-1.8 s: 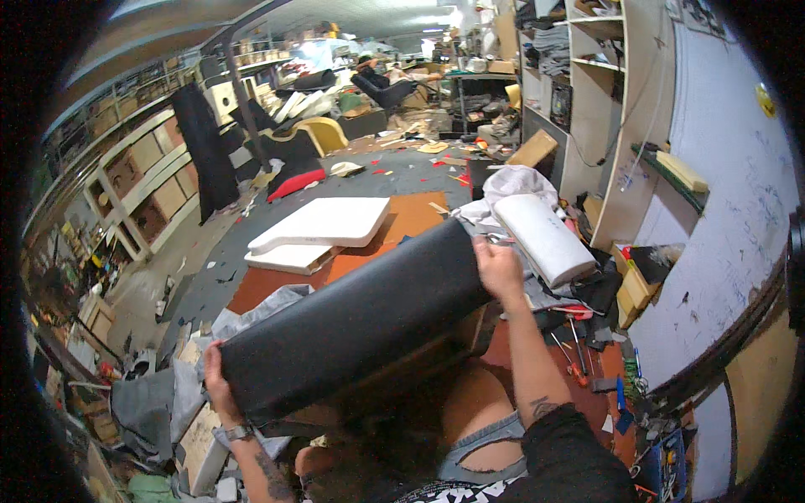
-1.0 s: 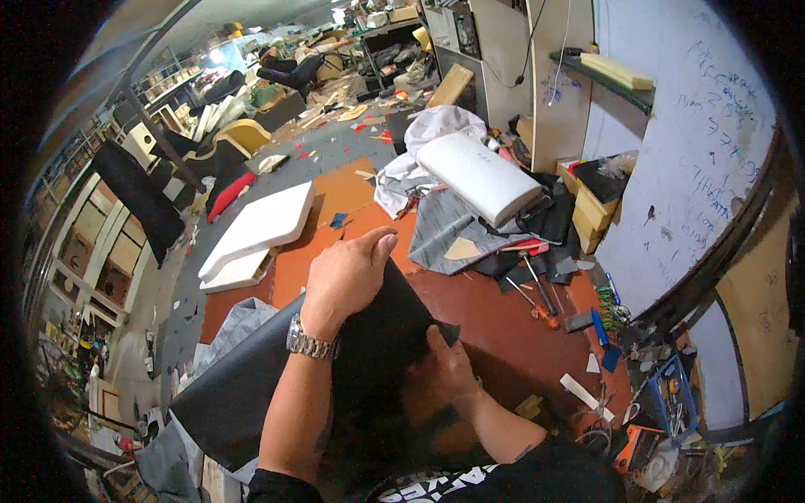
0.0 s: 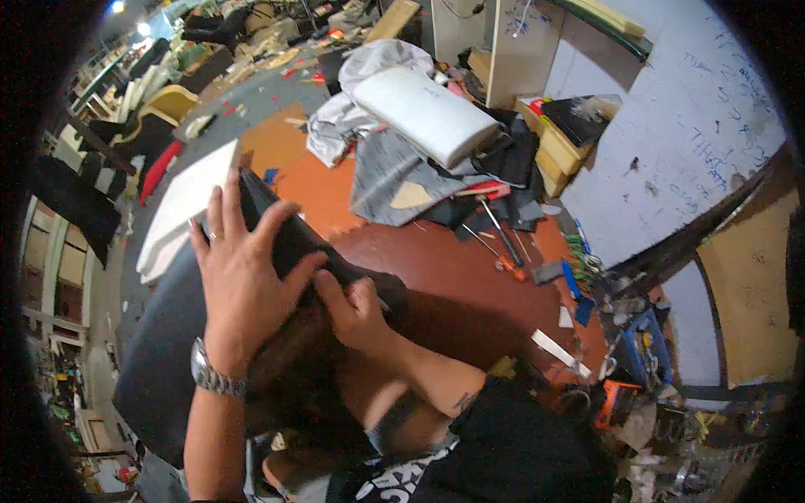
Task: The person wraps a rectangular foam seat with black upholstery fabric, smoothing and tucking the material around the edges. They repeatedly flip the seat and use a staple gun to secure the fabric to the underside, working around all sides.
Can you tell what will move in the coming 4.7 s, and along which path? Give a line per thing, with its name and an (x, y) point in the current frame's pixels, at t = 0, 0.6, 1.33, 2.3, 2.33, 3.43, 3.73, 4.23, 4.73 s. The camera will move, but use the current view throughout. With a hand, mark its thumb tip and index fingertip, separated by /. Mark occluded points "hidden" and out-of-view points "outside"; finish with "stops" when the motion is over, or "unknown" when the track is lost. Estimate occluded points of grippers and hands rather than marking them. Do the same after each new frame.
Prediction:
seat with black upholstery cover: (258, 327) (235, 323) (207, 330) (195, 353) (189, 354) (152, 348) (156, 343) (152, 350) (156, 361)
yellow pneumatic staple gun: (503, 370) (513, 367) (372, 278) hidden hidden hidden hidden hidden hidden
left hand: (304, 261)/(286, 205) (304, 243)/(280, 177) (293, 220)/(295, 173) (127, 390)/(134, 374) (127, 393)/(134, 377) (124, 413)/(126, 394) (125, 400)/(128, 389) (171, 409)/(138, 401) (182, 400)/(142, 399)
right hand: (316, 289)/(311, 288) (513, 380)/(520, 360) (364, 287)/(367, 270) (235, 269)/(267, 225) (217, 273)/(248, 231) (177, 426)/(186, 426) (184, 418)/(201, 421) (177, 408)/(202, 415) (412, 314)/(419, 300)

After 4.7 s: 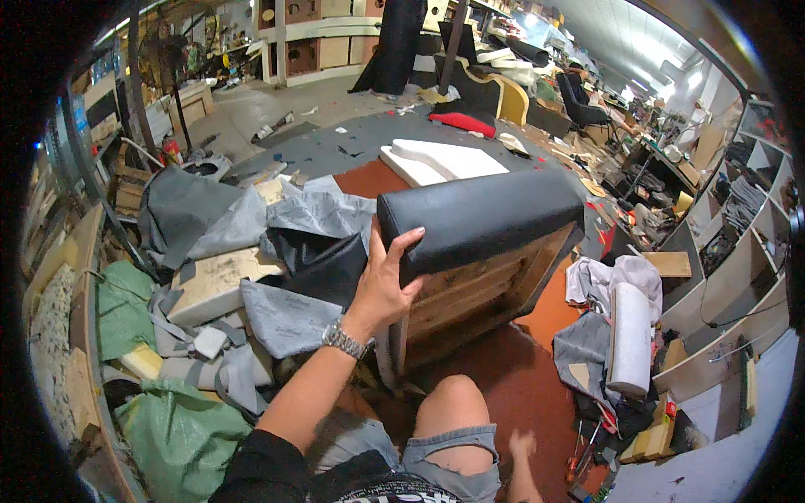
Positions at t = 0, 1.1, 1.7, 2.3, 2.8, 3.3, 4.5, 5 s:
seat with black upholstery cover: (481, 251) (484, 255) (501, 269) (515, 292) (544, 301) (538, 289) (566, 311) (560, 320)
yellow pneumatic staple gun: hidden (473, 324) (527, 380) (532, 446) (533, 488) (533, 488) (533, 488) (508, 491)
left hand: (423, 278)/(420, 229) (426, 285)/(428, 235) (458, 302)/(444, 247) (418, 353)/(387, 278) (530, 240)/(517, 210) (525, 223)/(484, 220) (595, 311)/(621, 262) (597, 312)/(623, 265)
right hand: (512, 426)/(520, 424) (455, 332)/(462, 318) (513, 394)/(521, 383) (590, 325)/(566, 319) (581, 315)/(566, 307) (577, 307)/(558, 325) (574, 335)/(562, 326) (479, 496)/outside

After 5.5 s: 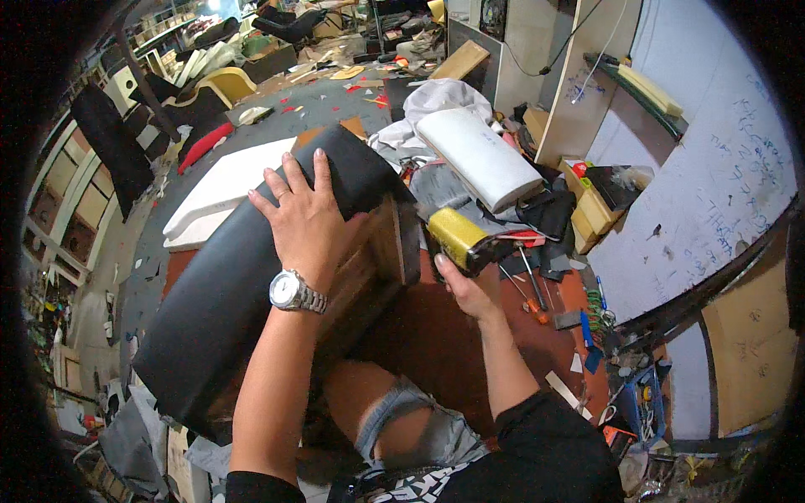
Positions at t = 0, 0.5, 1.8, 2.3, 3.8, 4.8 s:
seat with black upholstery cover: (283, 283) (276, 273) (243, 286) (252, 262) (242, 278) (243, 280)
yellow pneumatic staple gun: (455, 241) (401, 245) (488, 367) (488, 367) (367, 238) (435, 332)
left hand: (354, 215)/(315, 152) (333, 209)/(313, 154) (156, 324)/(156, 327) (240, 194)/(240, 183) (277, 241)/(231, 191) (154, 330)/(147, 315)
right hand: (440, 263)/(447, 253) (380, 265)/(382, 244) (273, 257)/(272, 276) (259, 277)/(269, 304) (364, 254)/(367, 257) (419, 332)/(425, 321)

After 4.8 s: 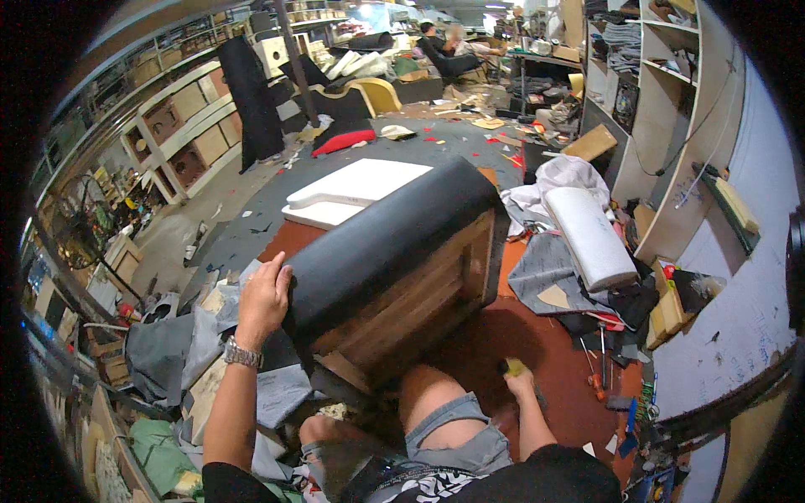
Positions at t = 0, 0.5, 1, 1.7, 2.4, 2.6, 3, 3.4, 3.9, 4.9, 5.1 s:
seat with black upholstery cover: (392, 264) (399, 264) (378, 253) (361, 267) (366, 263) (363, 262) (367, 263) (356, 265) (359, 266) (516, 267) (532, 274)
yellow pneumatic staple gun: (516, 371) (533, 402) (533, 402) (542, 398) (390, 271) (369, 289) (336, 313) (328, 311) (315, 338) hidden hidden
left hand: (293, 267)/(286, 253) (341, 215)/(333, 231) (350, 274)/(329, 232) (370, 274)/(344, 224) (368, 272)/(344, 222) (364, 273)/(342, 222) (345, 268)/(329, 222) (319, 294)/(291, 260) (315, 320)/(296, 270) (430, 253)/(421, 250) (396, 264)/(417, 273)
right hand: (497, 369)/(505, 363) (381, 279)/(374, 294) (364, 280)/(351, 291) (531, 416)/(545, 415) (426, 274)/(431, 274) (401, 291)/(403, 294) (372, 318)/(378, 312) (364, 314)/(369, 311) (348, 343)/(357, 329) (555, 254)/(550, 252) (580, 263)/(577, 258)

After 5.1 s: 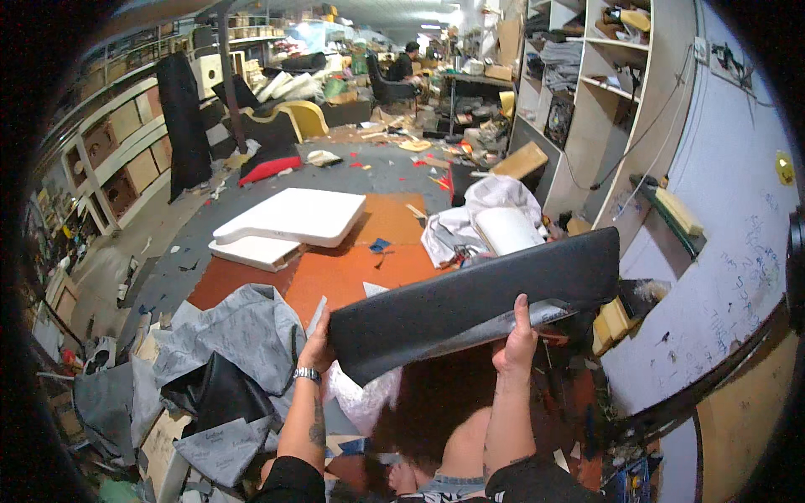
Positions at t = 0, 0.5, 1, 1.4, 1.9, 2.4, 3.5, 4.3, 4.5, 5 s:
seat with black upholstery cover: (472, 308) (418, 331) (417, 421) (434, 418) (434, 385) (438, 393) (424, 381) (406, 295) stops
left hand: (328, 307)/(350, 314) (296, 307)/(290, 289) (296, 421)/(292, 398) (312, 464)/(298, 431) (303, 368)/(287, 350) (356, 372)/(344, 362) (360, 410)/(394, 394) (360, 244)/(371, 242) (361, 226)/(371, 224) (363, 237)/(372, 234)
right hand: (522, 295)/(517, 288) (492, 317)/(474, 320) (488, 422)/(472, 427) (474, 461)/(462, 474) (468, 368)/(451, 360) (446, 366)/(430, 360) (446, 355)/(428, 347) (430, 233)/(423, 231) (422, 222)/(417, 219) (495, 223)/(482, 216)

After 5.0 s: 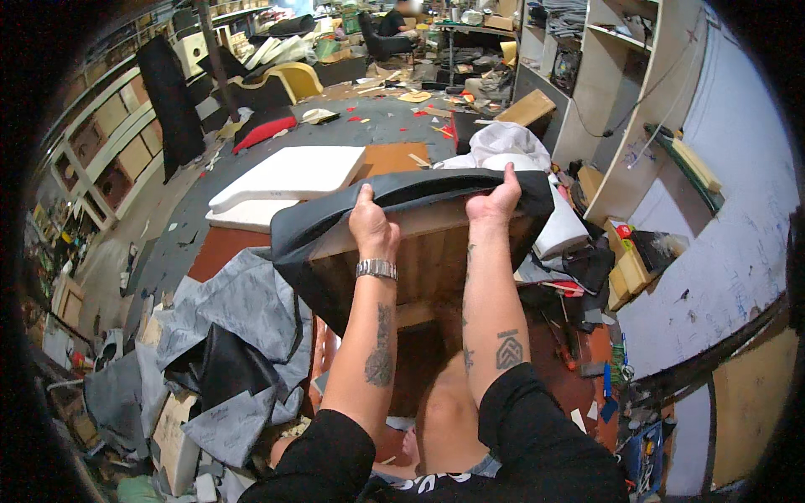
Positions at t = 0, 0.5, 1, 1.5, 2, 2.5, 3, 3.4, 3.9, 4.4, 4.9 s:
seat with black upholstery cover: (413, 239) (412, 234) (411, 248) (413, 249) (422, 273) (458, 347) (449, 365) (454, 365) (453, 362) (445, 366) (440, 371)
left hand: (360, 182)/(371, 178) (360, 181)/(372, 177) (364, 191)/(378, 189) (349, 199)/(365, 194) (350, 254)/(360, 243) (376, 357)/(390, 341) (393, 413)/(414, 436) (384, 417)/(399, 453) (388, 414)/(399, 452) (381, 418)/(396, 454) (386, 422)/(396, 458)
right hand: (507, 162)/(492, 156) (507, 168)/(493, 159) (538, 177)/(521, 168) (422, 183)/(414, 180) (436, 237)/(426, 227) (470, 331)/(456, 319) (499, 376)/(481, 385) (534, 369)/(520, 357) (567, 354)/(537, 345) (528, 366)/(515, 353) (502, 388)/(502, 373)

